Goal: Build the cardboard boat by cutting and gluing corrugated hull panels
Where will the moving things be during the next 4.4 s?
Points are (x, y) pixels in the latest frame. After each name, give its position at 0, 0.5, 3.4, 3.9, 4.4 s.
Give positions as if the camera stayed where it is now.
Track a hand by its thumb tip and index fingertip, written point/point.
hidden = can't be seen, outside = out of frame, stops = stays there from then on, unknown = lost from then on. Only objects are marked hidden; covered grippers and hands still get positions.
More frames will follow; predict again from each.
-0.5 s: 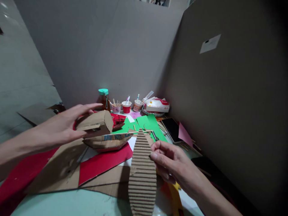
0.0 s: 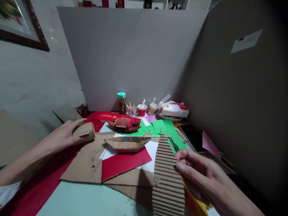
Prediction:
leaf-shaped corrugated cardboard panel: (167, 183) (175, 178) (171, 199) (178, 207) (170, 204)
brown cardboard boat hull: (127, 144) (127, 144) (156, 198) (162, 206) (162, 204)
right hand: (172, 166)/(177, 172) (183, 154)/(183, 164) (172, 170)/(169, 169) (172, 163)/(174, 176) (177, 151)/(186, 169)

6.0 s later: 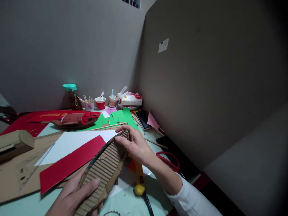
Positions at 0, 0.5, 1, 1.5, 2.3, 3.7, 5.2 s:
leaf-shaped corrugated cardboard panel: (103, 171) (93, 171) (93, 149) (82, 187) (102, 169) (75, 170) (82, 183)
red-handled scissors: (166, 160) (166, 160) (166, 160) (166, 160) (166, 160) (169, 156) (104, 196)
brown cardboard boat hull: (104, 174) (92, 177) (90, 159) (74, 196) outside stops
right hand: (116, 138)/(116, 133) (109, 155)/(111, 135) (114, 145)/(112, 137) (96, 162)/(95, 150) (112, 136)/(116, 137) (169, 159)/(169, 154) outside/(99, 193)

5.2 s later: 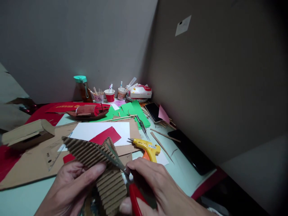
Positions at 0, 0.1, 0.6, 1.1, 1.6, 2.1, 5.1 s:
leaf-shaped corrugated cardboard panel: (103, 170) (103, 171) (105, 171) (105, 179) (108, 189) (112, 187) hidden
red-handled scissors: (130, 185) (131, 184) (131, 184) (130, 184) (134, 186) (137, 187) (142, 163)
left hand: (102, 166)/(100, 156) (104, 164)/(103, 156) (102, 159)/(100, 160) (108, 164)/(107, 163) (116, 171)/(118, 156) (113, 167)/(114, 165) unknown
right hand: (118, 207)/(122, 181) (118, 200)/(123, 182) (121, 200)/(121, 185) (121, 202)/(121, 185) (123, 212)/(125, 189) (126, 210)/(129, 191) (117, 186)/(129, 159)

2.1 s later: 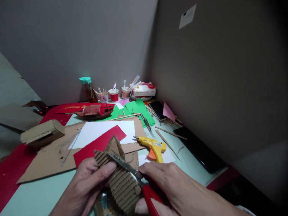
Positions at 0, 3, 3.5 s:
leaf-shaped corrugated cardboard panel: (119, 182) hidden (79, 143)
red-handled scissors: (143, 183) (147, 160) (142, 180)
right hand: (134, 205)/(136, 186) (124, 181)/(135, 156) outside/(127, 171)

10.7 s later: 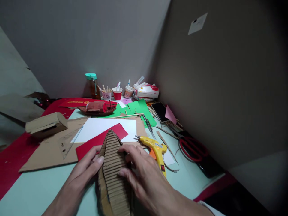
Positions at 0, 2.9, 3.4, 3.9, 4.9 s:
leaf-shaped corrugated cardboard panel: (115, 175) (133, 204) (136, 194) (134, 183) (113, 177)
brown cardboard boat hull: (112, 179) hidden outside outside (119, 189)
right hand: (123, 170)/(116, 155) (131, 135)/(129, 142) (146, 133)/(143, 138) (148, 130)/(146, 134) (134, 164)/(129, 162)

